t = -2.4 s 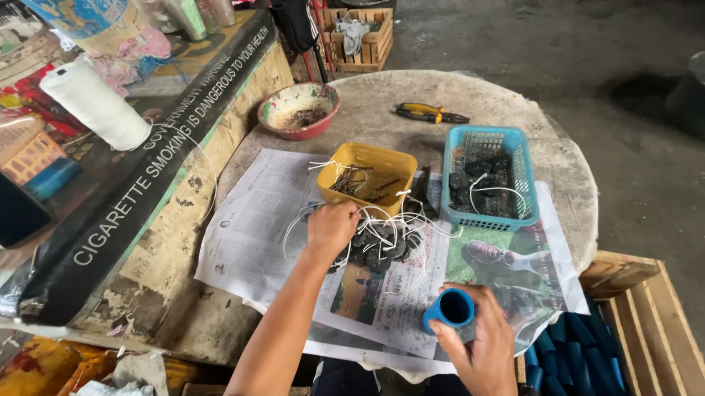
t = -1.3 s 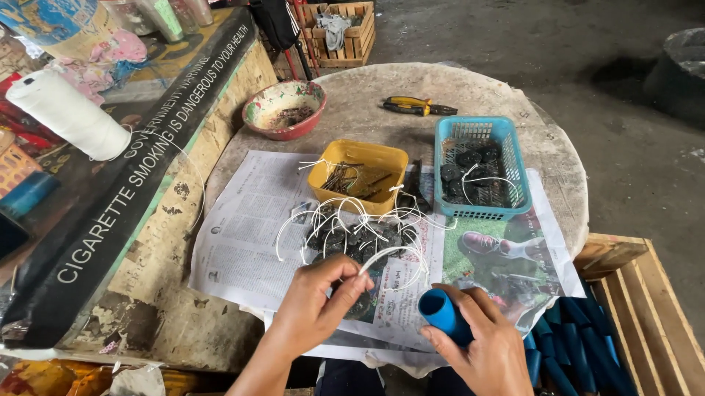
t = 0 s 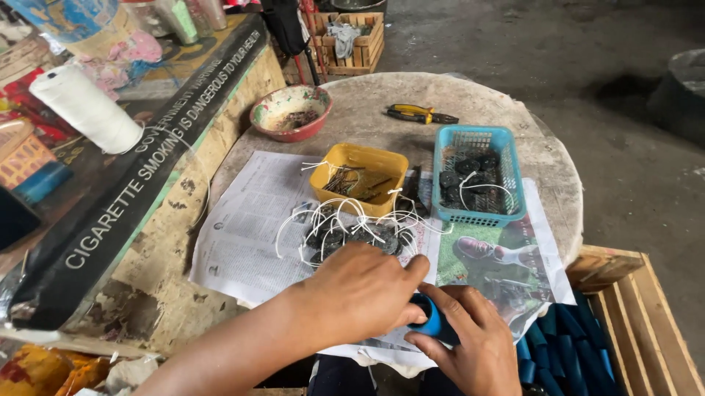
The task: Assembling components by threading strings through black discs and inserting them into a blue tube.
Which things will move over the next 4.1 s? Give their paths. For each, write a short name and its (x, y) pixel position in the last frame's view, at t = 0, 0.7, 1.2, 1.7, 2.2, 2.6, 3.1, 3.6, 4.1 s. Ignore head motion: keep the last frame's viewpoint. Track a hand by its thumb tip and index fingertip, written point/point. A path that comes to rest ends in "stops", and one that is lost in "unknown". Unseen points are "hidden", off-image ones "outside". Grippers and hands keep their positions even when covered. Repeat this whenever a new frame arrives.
blue plastic tube: (427, 317) (434, 322) (437, 296) (435, 295) (446, 283) (487, 283) (481, 277) (436, 271) (433, 284)
black disc with white string: hidden hidden (431, 268) (427, 273) (501, 252) (512, 241) (528, 250) hidden hidden
left hand: (424, 318)/(407, 272) (489, 283)/(453, 227) (428, 290)/(435, 249) (424, 293)/(431, 253) (408, 285)/(403, 247) (422, 320)/(439, 307) (442, 309)/(437, 301) (431, 257)/(423, 260) (430, 269)/(416, 273)
right hand: (408, 334)/(424, 282) (415, 306)/(428, 294) (423, 299)/(435, 271) (421, 303)/(458, 248) (473, 274)/(489, 242) (532, 255)/(499, 238) (539, 266)/(516, 244) (469, 285)/(497, 257) (426, 307)/(446, 268)

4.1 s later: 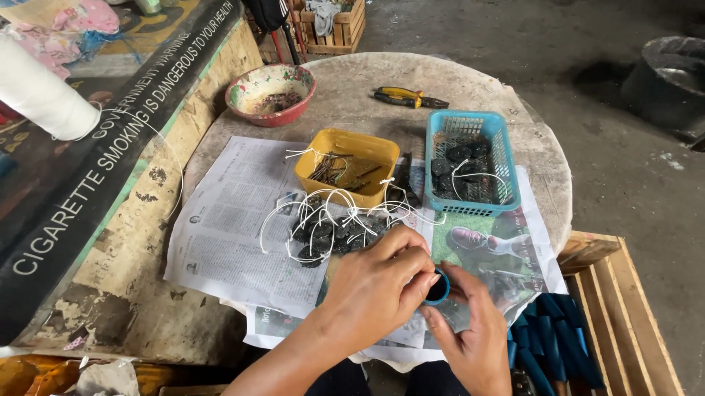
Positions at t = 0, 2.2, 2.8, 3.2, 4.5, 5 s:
blue plastic tube: (435, 287) (468, 325) (454, 299) (456, 300) (472, 303) (474, 302)
left hand: (434, 273)/(419, 277) (371, 178)/(379, 169) (418, 296)/(416, 304) (421, 297)/(417, 304) (456, 304)/(448, 301) (459, 301)/(451, 301)
right hand: (427, 310)/(447, 267) (494, 349)/(477, 298) (474, 298)/(468, 306) (472, 294)/(462, 301) (485, 294)/(474, 304) (484, 290)/(473, 299)

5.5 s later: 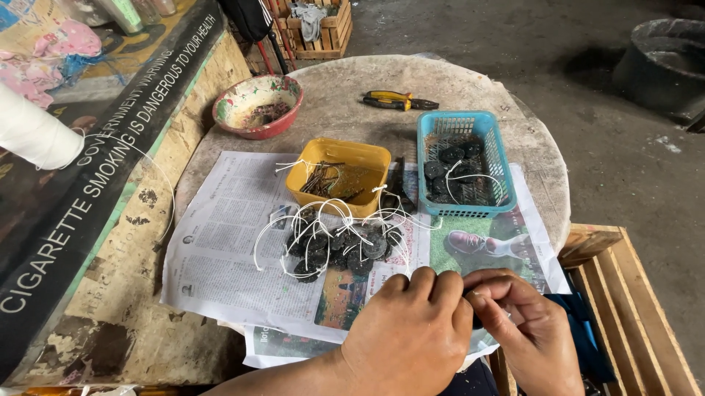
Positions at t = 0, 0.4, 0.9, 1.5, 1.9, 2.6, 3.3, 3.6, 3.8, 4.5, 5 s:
blue plastic tube: (474, 314) (456, 314) (434, 309) (424, 309) (426, 307) (428, 304) (424, 303) (428, 302) (427, 298) (437, 292) (450, 292)
rusty metal nail: hidden hidden (431, 303) (420, 301) (421, 297) (424, 298) (419, 298) (421, 297) (421, 290) (433, 277) (447, 283)
left hand: (454, 315)/(447, 310) (438, 303)/(419, 310) (411, 281)/(408, 310) (407, 270)/(395, 308) (402, 272)/(398, 310) (404, 267)/(398, 307) (410, 260)/(392, 300) (409, 260)/(393, 300) (409, 253)/(390, 294) (417, 243)/(412, 280) (424, 256)/(420, 295)
right hand: (477, 298)/(471, 304) (469, 303)/(462, 314) (433, 322)/(442, 299) (419, 320)/(431, 288) (418, 322)/(431, 288) (425, 317)/(434, 285) (422, 323)/(424, 279) (405, 310)/(421, 283) (411, 309)/(421, 281) (430, 301)/(423, 283) (447, 302)/(456, 273)

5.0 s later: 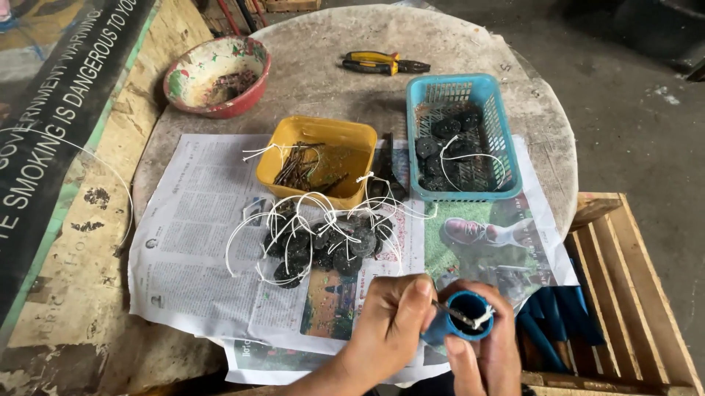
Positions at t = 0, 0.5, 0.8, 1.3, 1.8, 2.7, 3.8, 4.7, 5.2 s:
blue plastic tube: (457, 318) (466, 318) (454, 317) (437, 320) (435, 336) (452, 385) (517, 371) (526, 366) (501, 371)
rusty metal nail: (455, 315) (452, 312) (439, 309) (421, 310) (433, 345) (457, 392) (506, 332) (503, 365) (501, 385)
left hand: (426, 284)/(422, 326) (419, 301)/(426, 342) (404, 300)/(419, 342) (387, 313)/(391, 351) (425, 364)/(399, 374) (426, 381)/(422, 383) (508, 342)/(525, 325) (512, 335)/(526, 330) (485, 337)/(495, 321)
right hand: (456, 336)/(463, 289) (456, 341)/(461, 291) (436, 340)/(427, 287) (422, 340)/(425, 293) (425, 358)/(422, 310) (500, 392)/(482, 375) (537, 381)/(526, 381) (540, 358)/(534, 351) (495, 387)/(515, 331)

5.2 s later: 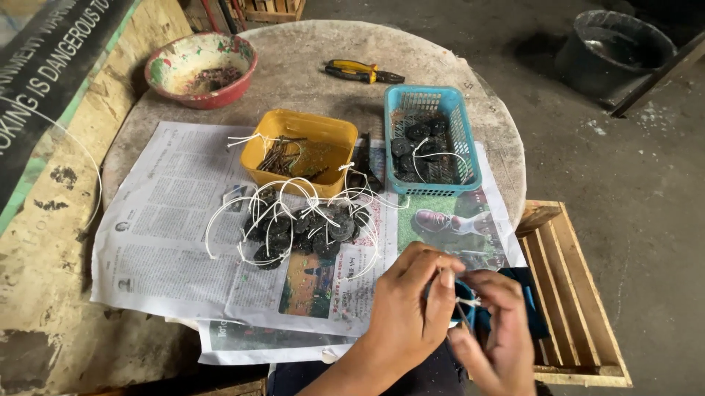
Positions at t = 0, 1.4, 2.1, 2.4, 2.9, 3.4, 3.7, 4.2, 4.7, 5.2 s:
blue plastic tube: (460, 303) (433, 322) (472, 299) (430, 338) (415, 335) (435, 356) (449, 367) (452, 361) (456, 359) (411, 338)
black disc with white string: hidden (428, 283) (398, 315) (420, 322) (392, 328) (393, 348) (396, 358) (387, 345) (383, 339) (380, 316)
rusty metal nail: (460, 314) (447, 346) hidden hidden hidden hidden hidden hidden hidden hidden
left hand: (447, 273)/(455, 268) (417, 329)/(401, 349) (423, 342)/(411, 276) (432, 343)/(426, 289) (407, 358)/(387, 284) (421, 381)/(399, 311) (405, 376)/(399, 326) (391, 367)/(393, 320) (395, 364)/(388, 313) (355, 322)/(389, 292)
right hand: (456, 329)/(471, 285) (425, 353)/(435, 311) (532, 292)/(502, 280) (475, 339)/(496, 282) (402, 346)/(398, 290) (404, 376)/(411, 312) (407, 380)/(415, 321) (396, 369)/(412, 319) (396, 368)/(402, 312) (383, 347)/(391, 307)

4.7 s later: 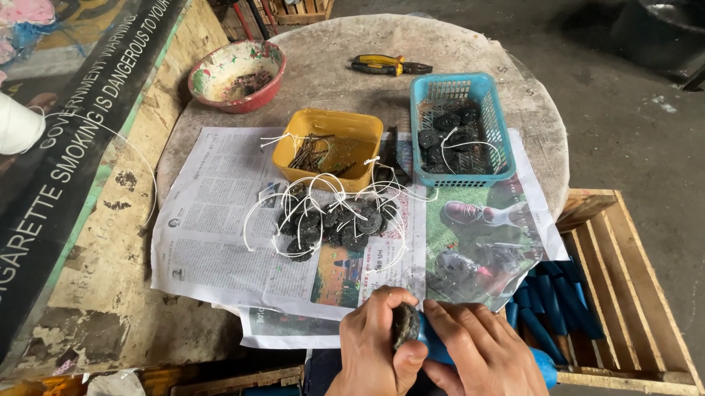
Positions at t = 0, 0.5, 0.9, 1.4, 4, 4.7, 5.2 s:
blue plastic tube: (479, 350) (433, 326) (438, 305) (465, 302) hidden hidden hidden
black disc with white string: (404, 327) (401, 304) (420, 293) (462, 292) hidden hidden hidden
left hand: (410, 349)/(410, 301) (369, 306)/(409, 280) (414, 339)/(401, 264) (427, 315)/(423, 299) outside (383, 198)/(385, 203) (355, 202)/(362, 194)
right hand: (419, 356)/(426, 301) (406, 335)/(417, 297) (439, 316)/(436, 262) (446, 315)/(436, 253) (475, 291)/(481, 297) (485, 282)/(488, 279) (585, 297)/(586, 288)

